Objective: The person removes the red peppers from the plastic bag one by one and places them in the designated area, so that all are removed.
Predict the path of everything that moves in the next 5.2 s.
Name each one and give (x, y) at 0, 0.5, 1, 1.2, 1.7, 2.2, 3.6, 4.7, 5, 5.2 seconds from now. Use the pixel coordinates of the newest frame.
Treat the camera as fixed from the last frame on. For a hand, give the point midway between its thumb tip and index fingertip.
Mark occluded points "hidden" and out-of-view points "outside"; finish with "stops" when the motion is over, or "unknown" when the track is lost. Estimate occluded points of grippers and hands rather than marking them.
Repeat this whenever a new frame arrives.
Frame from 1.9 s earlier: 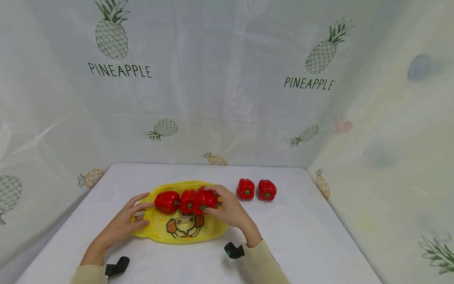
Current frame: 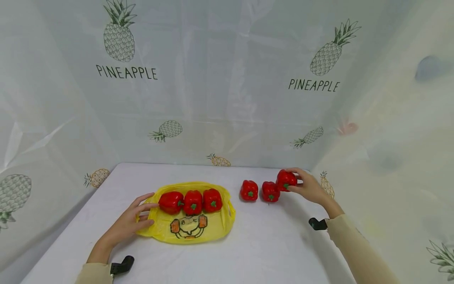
red bell pepper: (287, 181) (291, 186) (292, 191) (293, 193) stops
right hand: (290, 181) (295, 186) (295, 192) (296, 194) (298, 195) (299, 193) (228, 188) (209, 202) stops

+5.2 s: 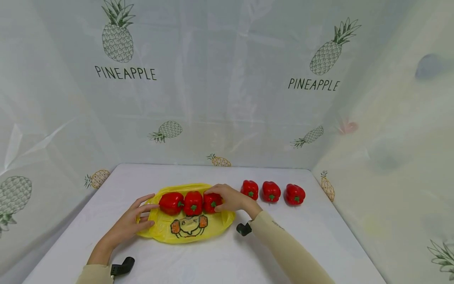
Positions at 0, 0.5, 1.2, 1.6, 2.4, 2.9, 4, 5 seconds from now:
red bell pepper: (212, 203) (211, 204) (211, 205) (213, 201) (235, 197) (245, 196) (258, 203) (254, 214)
right hand: (209, 205) (208, 206) (208, 206) (211, 202) (234, 197) (245, 197) (259, 204) (254, 214)

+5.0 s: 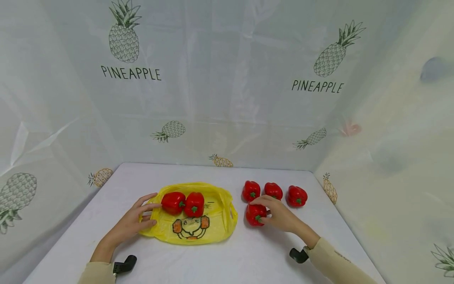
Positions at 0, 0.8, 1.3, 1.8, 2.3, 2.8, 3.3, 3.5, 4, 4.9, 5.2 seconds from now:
right hand: (256, 215) (255, 218) (255, 218) (257, 213) (248, 205) (227, 203) (210, 204) (205, 205) (196, 210) (190, 208) (190, 208)

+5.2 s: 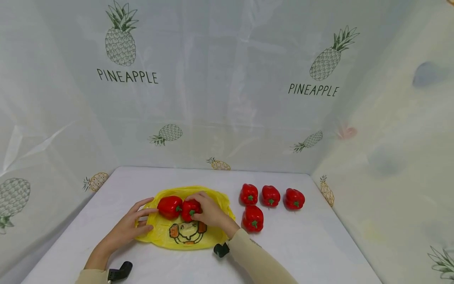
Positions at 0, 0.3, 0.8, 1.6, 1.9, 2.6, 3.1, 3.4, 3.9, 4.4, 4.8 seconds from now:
red bell pepper: (191, 210) (190, 210) (191, 210) (199, 208) (208, 204) (231, 198) (247, 198) (253, 200) (267, 201) (275, 206) (276, 210)
right hand: (187, 211) (186, 211) (187, 211) (195, 210) (205, 206) (230, 201) (245, 202) (253, 203) (268, 204) (276, 209) (277, 213)

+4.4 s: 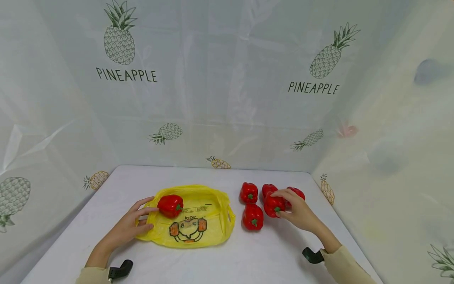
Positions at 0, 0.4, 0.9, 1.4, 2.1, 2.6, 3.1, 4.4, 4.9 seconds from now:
red bell pepper: (275, 205) (276, 209) (278, 216) stops
right hand: (276, 208) (277, 212) (279, 218) (280, 220) (283, 221) (284, 215) (273, 206) (213, 201) (199, 202)

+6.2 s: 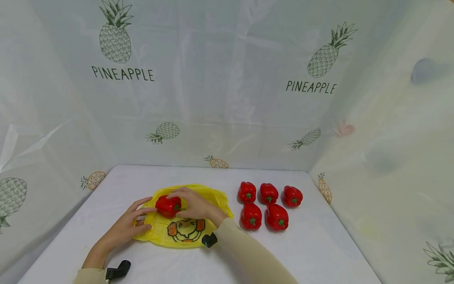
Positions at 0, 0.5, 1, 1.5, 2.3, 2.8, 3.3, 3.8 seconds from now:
red bell pepper: (168, 206) (168, 207) (170, 207) (173, 207) (175, 210) (177, 212) (180, 212) (194, 210)
right hand: (169, 209) (165, 213) (166, 213) (167, 212) (169, 212) (174, 214) (176, 215) (192, 213)

